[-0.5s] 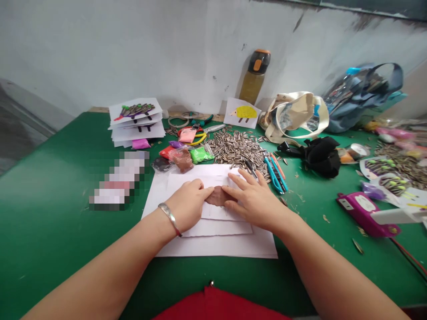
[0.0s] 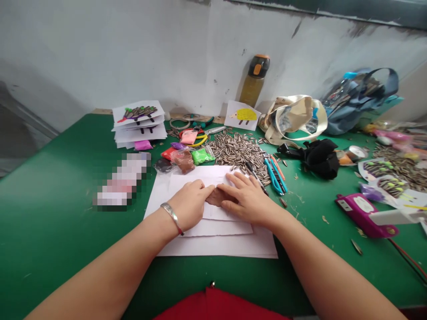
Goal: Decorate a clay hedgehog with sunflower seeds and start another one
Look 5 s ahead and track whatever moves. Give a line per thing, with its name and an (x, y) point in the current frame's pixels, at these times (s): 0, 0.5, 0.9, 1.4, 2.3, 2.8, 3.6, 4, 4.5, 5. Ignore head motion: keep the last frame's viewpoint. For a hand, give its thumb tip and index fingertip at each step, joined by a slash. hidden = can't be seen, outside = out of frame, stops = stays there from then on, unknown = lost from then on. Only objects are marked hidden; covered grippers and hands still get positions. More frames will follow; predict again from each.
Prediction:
right hand: (223, 203)/(217, 187) (224, 203)/(218, 189) (225, 208)/(220, 184) (223, 218)/(221, 182) (232, 216)/(226, 188) (237, 217)/(228, 187) (238, 218)/(228, 192) (237, 216)/(228, 191) (243, 216)/(234, 197) (237, 215)/(229, 194)

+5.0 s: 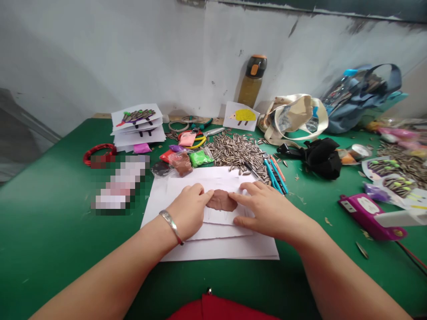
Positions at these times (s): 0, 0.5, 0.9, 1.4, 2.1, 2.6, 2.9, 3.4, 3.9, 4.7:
left hand: (199, 206)/(214, 193) (199, 206)/(213, 195) (199, 199)/(210, 190) (198, 198)/(204, 204) (198, 201)/(200, 208) (196, 203)/(200, 208) (197, 202)/(203, 207) (199, 201)/(206, 207) (197, 203)/(204, 208) (197, 205)/(205, 207)
right hand: (237, 218)/(229, 196) (233, 215)/(227, 193) (240, 191)/(227, 185) (234, 194)/(218, 188) (207, 223)/(203, 207) (208, 223)/(203, 208) (208, 224)/(201, 207) (225, 226)/(211, 206) (225, 234)/(213, 216) (230, 232)/(216, 215)

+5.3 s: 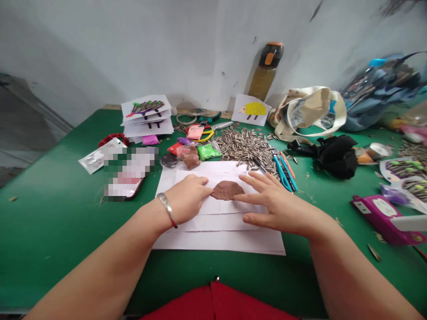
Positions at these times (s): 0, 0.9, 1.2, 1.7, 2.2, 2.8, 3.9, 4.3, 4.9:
right hand: (243, 219)/(232, 201) (238, 224)/(225, 205) (237, 221)/(225, 203) (238, 220)/(226, 202) (240, 218)/(229, 199) (243, 200)/(234, 185) (226, 201)/(212, 195) stops

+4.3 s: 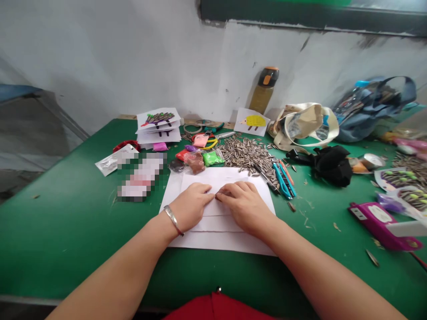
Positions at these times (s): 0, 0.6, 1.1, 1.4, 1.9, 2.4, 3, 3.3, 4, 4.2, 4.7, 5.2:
right hand: (228, 202)/(216, 198) (228, 202)/(215, 198) (229, 202)/(215, 199) (229, 203)/(214, 201) (248, 192)/(230, 189) (249, 199)/(228, 199) (241, 204)/(220, 200) (240, 204)/(221, 201) (233, 206)/(218, 205) (230, 208)/(217, 207) (233, 206)/(218, 205) (243, 203)/(222, 198)

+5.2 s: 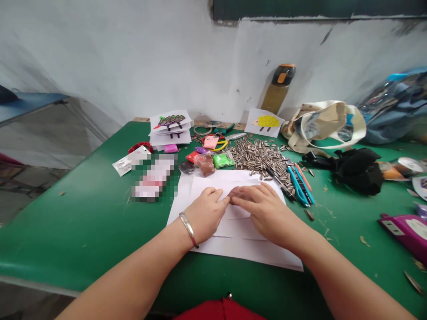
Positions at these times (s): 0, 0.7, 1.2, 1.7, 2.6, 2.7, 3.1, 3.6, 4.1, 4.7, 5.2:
left hand: (224, 208)/(231, 201) (224, 205)/(225, 209) (225, 206)/(227, 204) (225, 207)/(229, 203) (225, 207)/(227, 203) (225, 207)/(228, 203) (224, 204)/(230, 197) (226, 203)/(231, 196) (229, 207)/(230, 190) (230, 208)/(231, 189) (233, 210)/(232, 188)
right hand: (255, 208)/(232, 201) (257, 203)/(239, 199) (260, 204)/(237, 197) (260, 202)/(241, 198) (262, 204)/(239, 200) (264, 202)/(240, 195) (266, 198)/(246, 189) (261, 199)/(242, 194) (259, 206)/(239, 202) (264, 204)/(245, 197) (264, 204)/(246, 200)

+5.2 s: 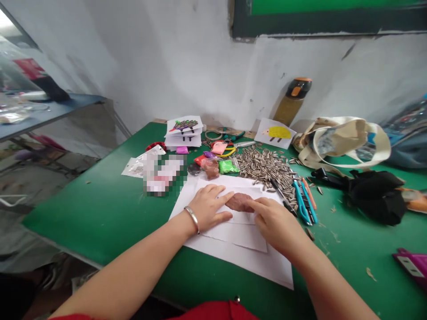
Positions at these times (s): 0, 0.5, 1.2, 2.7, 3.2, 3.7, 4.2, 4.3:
right hand: (262, 214)/(246, 207) (263, 212)/(250, 205) (264, 206)/(252, 201) (257, 203)/(242, 193) (251, 200)/(237, 193) (254, 200)/(240, 194) (265, 205)/(252, 198) (271, 199)/(262, 197)

